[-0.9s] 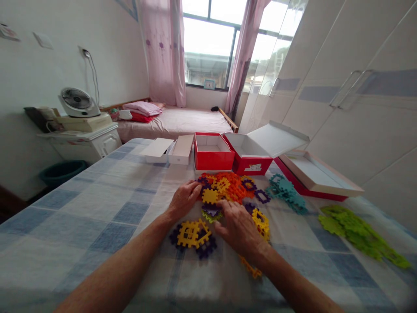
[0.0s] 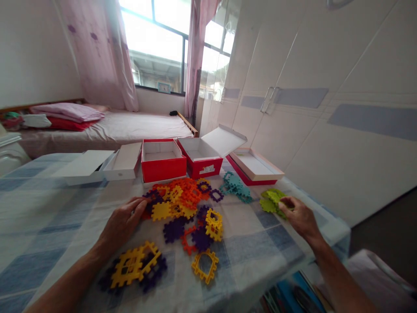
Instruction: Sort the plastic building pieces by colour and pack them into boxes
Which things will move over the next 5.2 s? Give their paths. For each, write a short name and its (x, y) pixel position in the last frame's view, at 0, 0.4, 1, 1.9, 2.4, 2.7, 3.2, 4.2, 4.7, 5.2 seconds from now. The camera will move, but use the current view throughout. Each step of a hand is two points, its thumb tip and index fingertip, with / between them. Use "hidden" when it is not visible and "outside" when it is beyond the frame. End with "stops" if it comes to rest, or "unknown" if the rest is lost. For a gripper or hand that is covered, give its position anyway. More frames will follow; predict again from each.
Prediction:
bunch of yellow frame pieces: (214, 224) (214, 224) (215, 222) (219, 223) (199, 206) (186, 211) (183, 205) (190, 213) (250, 225) (258, 226)
solid yellow square piece: (162, 211) (162, 211) (162, 211) (162, 211) (163, 214) (164, 214) (164, 212) (186, 213) hidden hidden
left hand: (146, 203)/(151, 204) (146, 202)/(152, 203) (146, 201)/(153, 204) (147, 201)/(154, 204) (164, 224)/(167, 206) (164, 222)/(167, 208) (162, 220)/(166, 204) (169, 227)/(174, 204) (147, 203)/(157, 196) (146, 200)/(155, 198)
right hand: (280, 202)/(280, 201) (281, 197)/(284, 194) (211, 220)/(215, 216) (217, 219)/(218, 211) (198, 212)/(197, 213) (194, 212)/(187, 210) (184, 208)/(179, 196) (189, 220)/(181, 205) (246, 229)/(243, 213) (269, 201)/(266, 196)

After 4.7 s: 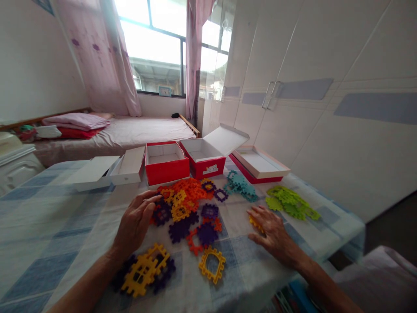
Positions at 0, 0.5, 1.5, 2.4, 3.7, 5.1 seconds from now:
bunch of yellow lattice pieces: (180, 207) (180, 207) (168, 211) (178, 212) (186, 196) (211, 191)
right hand: (253, 229)/(249, 212) (276, 199)/(273, 194) (183, 218)/(185, 200) (194, 204)/(190, 200) (203, 186)/(199, 186) (226, 180)/(224, 177)

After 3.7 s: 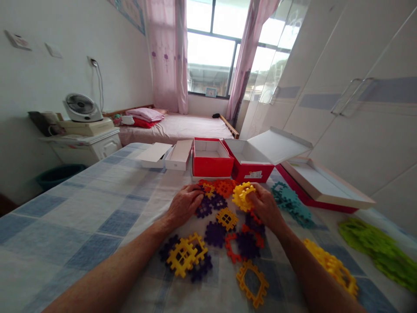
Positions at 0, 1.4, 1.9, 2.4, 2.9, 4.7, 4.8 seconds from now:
bunch of yellow lattice pieces: (243, 197) (278, 199) (332, 237) (328, 246) stops
small yellow open piece: (207, 188) (207, 188) (207, 188) (207, 188) (205, 188) (249, 187) (252, 183)
left hand: (202, 195)/(205, 196) (201, 194)/(204, 195) (202, 195)/(203, 195) (199, 192)/(202, 191) (197, 197)/(198, 191) stops
right hand: (248, 190)/(243, 189) (283, 192)/(279, 187) (343, 241)/(332, 227) (313, 244)/(306, 225) (209, 195)/(204, 182) (250, 184)/(249, 183) (251, 181)/(249, 181)

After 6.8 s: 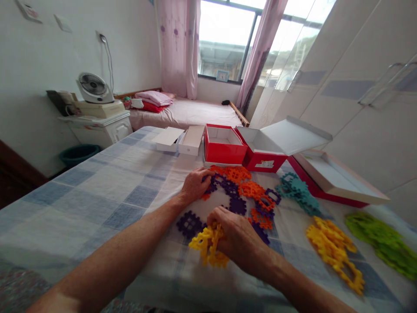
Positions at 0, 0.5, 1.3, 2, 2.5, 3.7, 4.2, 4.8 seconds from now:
small yellow open piece: (214, 246) (313, 243) hidden hidden hidden hidden hidden hidden
bunch of yellow window pieces: (208, 245) (311, 242) (314, 243) (314, 240) stops
yellow arch frame piece: (260, 260) (260, 260) (260, 260) (284, 274) (335, 237) hidden hidden hidden
left hand: (210, 176)/(215, 176) (210, 177)/(213, 177) (210, 177)/(212, 178) (210, 177)/(212, 178) (205, 172)/(206, 169) (211, 176)/(213, 176) (214, 181)/(216, 179) (214, 181)/(217, 179)
right hand: (218, 237)/(211, 229) (313, 241)/(307, 240) (311, 235)/(304, 228) (293, 287)/(284, 268) (328, 236)/(331, 225) (261, 173)/(256, 181) (242, 204)/(242, 200) (228, 201)/(223, 193)

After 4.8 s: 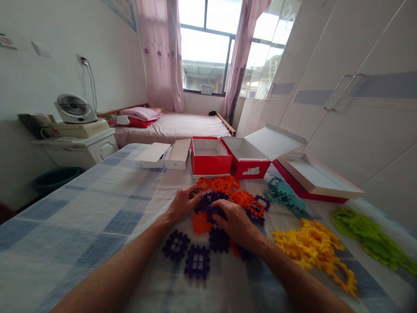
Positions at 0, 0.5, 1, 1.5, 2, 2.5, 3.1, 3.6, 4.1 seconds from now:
orange frame piece: (235, 248) (234, 239) (237, 237) (244, 230) (208, 226) (221, 232) hidden hidden hidden
solid orange square piece: (201, 223) (201, 223) (201, 223) (201, 223) (198, 231) (199, 227) (234, 186) hidden hidden
bunch of orange open pieces: (245, 201) (245, 201) (245, 201) (245, 201) (245, 201) (245, 201) (231, 197) (237, 197) (225, 197)
solid purple square piece: (246, 250) (246, 250) (248, 264) (256, 270) stops
cluster of purple building pieces: (211, 203) (211, 203) (211, 203) (211, 203) (211, 203) (211, 203) (215, 213) (216, 218) (217, 216)
left hand: (202, 194)/(205, 192) (203, 196)/(206, 192) (202, 194)/(205, 192) (201, 194)/(205, 192) (201, 193)/(204, 190) (201, 194)/(205, 191) (205, 199)/(209, 194) (208, 203)/(212, 199) (209, 205)/(212, 205)
right hand: (216, 215)/(211, 206) (236, 238)/(230, 238) (238, 246)/(235, 236) (238, 215)/(238, 219) (201, 231)/(202, 221) (211, 219)/(206, 218) (229, 186)/(232, 178) (241, 197)/(239, 195) (225, 201)/(228, 200)

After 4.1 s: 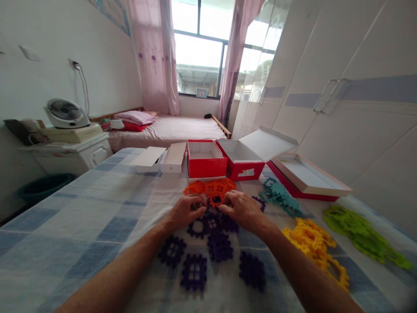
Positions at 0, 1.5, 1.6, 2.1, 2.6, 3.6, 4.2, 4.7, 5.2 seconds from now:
bunch of orange open pieces: (220, 199) (238, 200) (238, 200) (238, 189) (215, 189) (223, 190) stops
purple window piece: (194, 272) (194, 272) (194, 272) (194, 272) (194, 272) (193, 273) (220, 266) (222, 270) (226, 274)
solid purple square piece: (252, 270) (252, 270) (252, 270) (252, 270) (252, 270) (252, 270) (252, 270) (268, 276) (265, 250)
solid purple square piece: (220, 247) (220, 247) (220, 247) (220, 247) (220, 247) (220, 247) (242, 270) stops
cluster of purple building pieces: (212, 222) (212, 222) (212, 222) (212, 222) (212, 222) (210, 220) (225, 225) (233, 230) (232, 227)
left hand: (205, 208)/(208, 207) (204, 205)/(208, 206) (204, 205)/(207, 206) (201, 199)/(204, 201) (199, 197)/(197, 206) (187, 271)/(191, 219) (217, 292)/(217, 225) (225, 261)/(220, 215) (235, 299)/(242, 241)
right hand: (220, 203)/(223, 202) (235, 197)/(240, 196) (236, 198)/(239, 195) (232, 180)/(233, 179) (222, 184)/(221, 185) (217, 222)/(216, 213) (235, 222)/(235, 209) (269, 293)/(266, 255) (269, 254)/(259, 249)

